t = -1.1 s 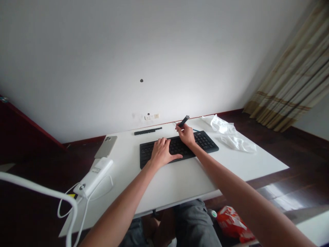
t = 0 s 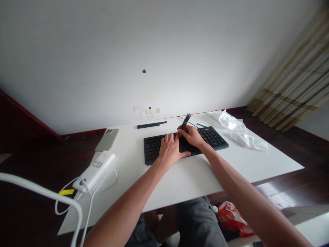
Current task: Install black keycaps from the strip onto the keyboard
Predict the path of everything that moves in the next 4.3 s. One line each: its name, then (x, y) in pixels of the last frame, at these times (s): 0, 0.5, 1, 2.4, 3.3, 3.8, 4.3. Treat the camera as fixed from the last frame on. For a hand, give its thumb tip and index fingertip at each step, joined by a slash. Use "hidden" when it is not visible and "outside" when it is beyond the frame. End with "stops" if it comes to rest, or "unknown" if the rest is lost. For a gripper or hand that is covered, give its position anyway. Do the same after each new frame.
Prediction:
black keycap puller and cleaning tool: (185, 123) (182, 124) (185, 124) (195, 119) stops
black keycap: hidden hidden hidden hidden (168, 130) (163, 126) (160, 124)
left hand: (190, 152)/(179, 137) (191, 151)/(180, 138) (190, 151)/(181, 136) (183, 143)/(179, 133) (170, 131)/(170, 127) (164, 127)/(165, 127) (161, 126)/(161, 126)
right hand: (178, 130)/(178, 130) (178, 131)/(177, 132) (180, 131)/(179, 132) (187, 123)/(187, 124) stops

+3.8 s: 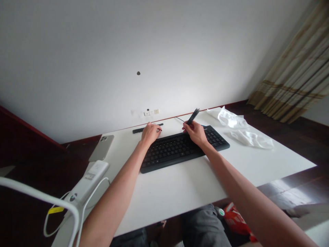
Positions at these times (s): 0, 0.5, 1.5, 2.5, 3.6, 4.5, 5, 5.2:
black keycap puller and cleaning tool: (191, 119) (192, 118) (191, 119) (190, 119) (190, 119) (189, 120) (186, 122) (185, 123)
left hand: (160, 131)/(161, 131) (157, 129)/(157, 130) (159, 131)/(158, 131) (158, 130)/(158, 130) (158, 130)/(158, 130) (192, 155)/(181, 140) stops
right hand: (184, 124)/(184, 125) (183, 124)/(183, 125) (184, 124)/(183, 127) (183, 125)/(183, 127) (183, 125)/(183, 127) (183, 125)/(183, 127) (180, 129)/(180, 129) (179, 130)/(179, 130)

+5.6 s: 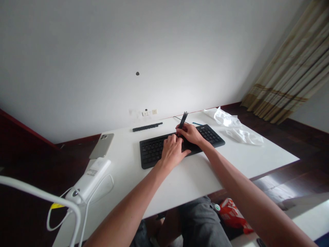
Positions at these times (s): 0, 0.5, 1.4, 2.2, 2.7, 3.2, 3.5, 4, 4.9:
black keycap puller and cleaning tool: (182, 123) (180, 124) (185, 124) (181, 123) (176, 123) (181, 122) (182, 122) (176, 126) (183, 123)
left hand: (189, 151)/(182, 143) (189, 150)/(179, 139) stops

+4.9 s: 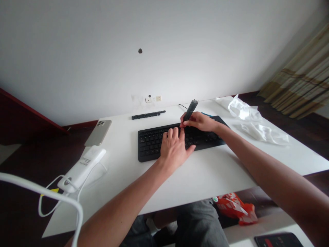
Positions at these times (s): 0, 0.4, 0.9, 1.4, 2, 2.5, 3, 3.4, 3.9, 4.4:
black keycap puller and cleaning tool: (189, 113) (192, 113) (194, 108) stops
black keycap: hidden hidden hidden hidden (182, 127) (161, 113) stops
left hand: (194, 144)/(184, 130) (194, 145)/(184, 129) (193, 144)/(183, 128) (179, 132)/(184, 127) (182, 130)/(183, 127) (165, 115)/(165, 116) (161, 117)/(162, 116) stops
right hand: (184, 125)/(182, 124) (186, 125)/(183, 123) (185, 117)/(184, 115) stops

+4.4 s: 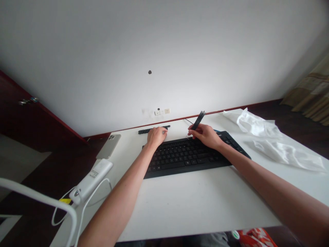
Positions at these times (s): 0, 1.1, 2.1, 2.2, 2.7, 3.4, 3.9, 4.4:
left hand: (165, 132)/(167, 131) (165, 132)/(166, 130) (200, 166)/(191, 147) (199, 166)/(191, 147) (199, 166)/(190, 145) (202, 168)/(195, 149) (204, 172)/(188, 146) (203, 171)/(190, 145)
right hand: (189, 131)/(189, 131) (189, 132)/(189, 130) (189, 132)/(189, 132) (189, 133)/(190, 133) (190, 135)/(189, 136) stops

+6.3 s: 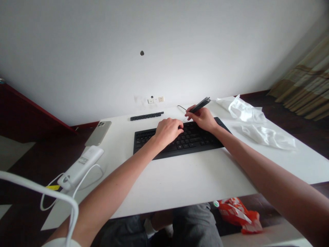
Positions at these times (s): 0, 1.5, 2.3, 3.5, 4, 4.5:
black keycap: (181, 127) hidden (162, 118) (162, 116) (162, 114) (162, 113)
left hand: (182, 130)/(181, 129) (162, 122)/(162, 123) (163, 122)/(160, 122) (163, 120)/(162, 119) (164, 120)/(164, 118) (164, 120)/(166, 116)

